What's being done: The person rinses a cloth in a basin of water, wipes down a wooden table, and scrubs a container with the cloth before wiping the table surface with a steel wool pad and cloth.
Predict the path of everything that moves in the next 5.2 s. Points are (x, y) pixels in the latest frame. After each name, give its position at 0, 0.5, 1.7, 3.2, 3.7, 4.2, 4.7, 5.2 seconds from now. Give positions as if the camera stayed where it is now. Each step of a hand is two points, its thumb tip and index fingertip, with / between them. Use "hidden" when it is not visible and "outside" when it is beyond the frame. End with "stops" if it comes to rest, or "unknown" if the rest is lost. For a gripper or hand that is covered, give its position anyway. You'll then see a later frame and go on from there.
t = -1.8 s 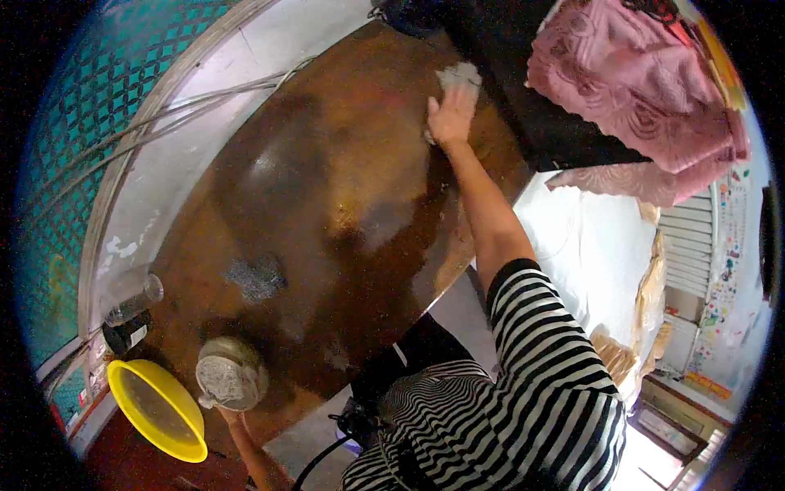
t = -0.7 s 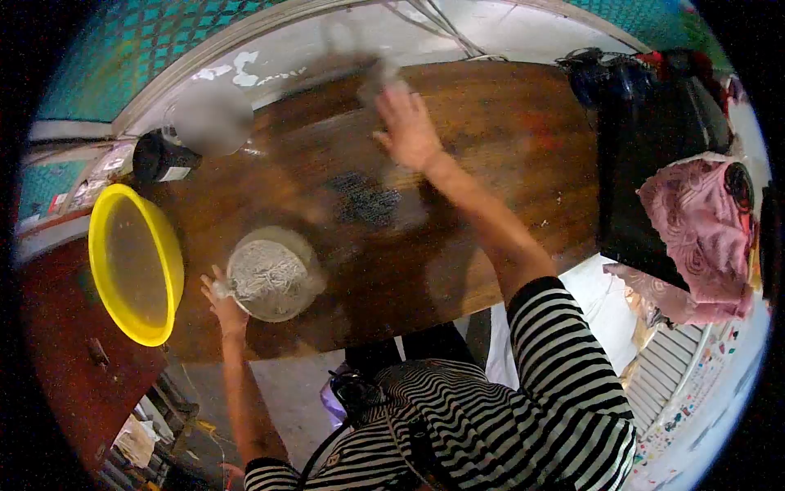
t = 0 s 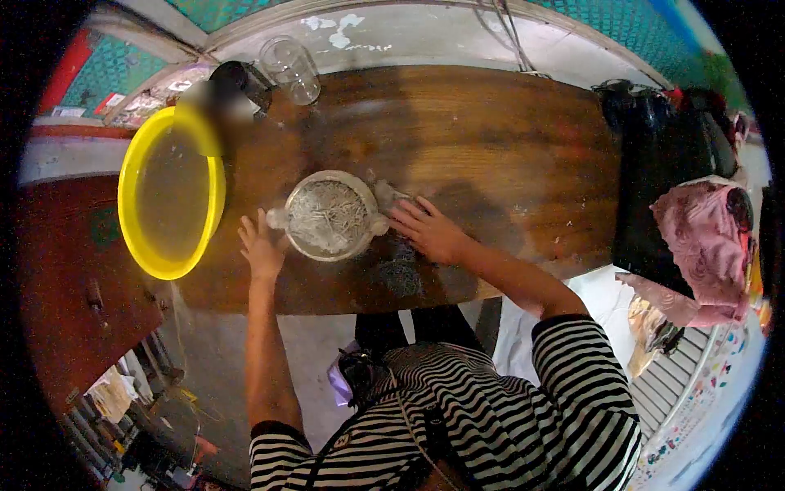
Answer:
gray cleaning cloth: (391, 199) (380, 88) hidden (551, 197) (610, 247) (538, 270) (510, 286) (560, 260)
round ash-filled incense burner: (330, 216) (331, 216) (296, 210) (429, 76) stops
left hand: (280, 238)/(259, 211) (299, 237)/(304, 220) (274, 234)/(279, 220) (394, 82)/(381, 102) (358, 178)/(362, 181) (338, 236)/(345, 229) (381, 302)/(376, 271) (393, 282)/(390, 256)
right hand: (412, 243)/(395, 218) (377, 129)/(379, 101) (356, 243)/(332, 239) (547, 225)/(555, 206) (597, 265)/(609, 256) (511, 291)/(530, 277) (528, 295)/(524, 281) (534, 263)/(555, 255)

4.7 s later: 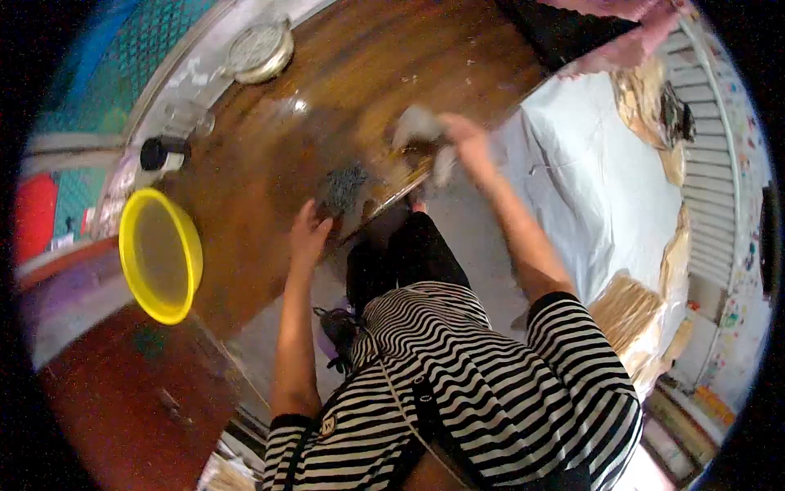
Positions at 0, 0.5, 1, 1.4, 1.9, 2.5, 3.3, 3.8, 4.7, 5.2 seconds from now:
gray cleaning cloth: (423, 133) (478, 92) (282, 224) (245, 307) (242, 196) (231, 325) (449, 163) (576, 119) (627, 87) (564, 29)
steel wool pad: (345, 189) (324, 188) (249, 319) (256, 368) (271, 377) (280, 393) (245, 264) (251, 275) stops
left hand: (329, 221)/(311, 200) (330, 199)/(316, 182) (251, 327)/(244, 316) (254, 376)/(250, 368) (266, 388)/(263, 380) (274, 402)/(270, 394) (257, 272)/(224, 263) (553, 140)/(546, 112) (619, 86)/(619, 84) (556, 30)/(560, 22)
right hand: (449, 130)/(438, 122) (460, 113)/(472, 92) (307, 252)/(287, 243) (257, 298)/(246, 301) (263, 220)/(250, 206) (257, 318)/(243, 323) (462, 173)/(457, 159) (603, 139)/(581, 112) (634, 114)/(637, 103) (615, 65)/(605, 44)

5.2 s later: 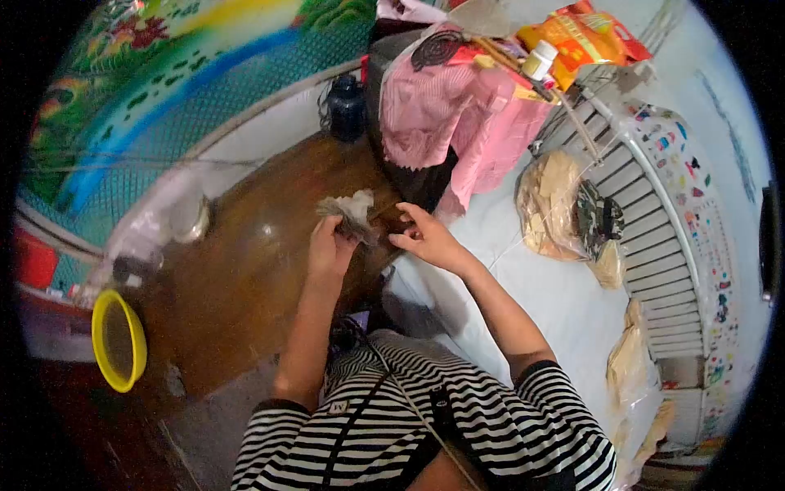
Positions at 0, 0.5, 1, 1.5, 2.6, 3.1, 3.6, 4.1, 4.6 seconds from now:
gray cleaning cloth: (350, 211) (370, 275) (395, 182) (370, 186) (389, 282) (402, 242) (371, 262) (338, 321) (323, 400)
left hand: (338, 216)/(347, 205) (358, 293)/(354, 281) (337, 305)/(339, 295) (273, 323)/(278, 316) (257, 343)/(264, 341) (262, 369)/(266, 364) (293, 404)/(295, 398) (324, 430)/(327, 428) (277, 467)/(280, 468)
right hand: (393, 235)/(399, 209) (368, 282)/(365, 276) (410, 202)/(405, 184) (383, 186)/(378, 174) (404, 295)/(398, 287) (413, 243)/(405, 232) (367, 282)/(362, 269) (342, 323)/(337, 311) (327, 396)/(327, 385)

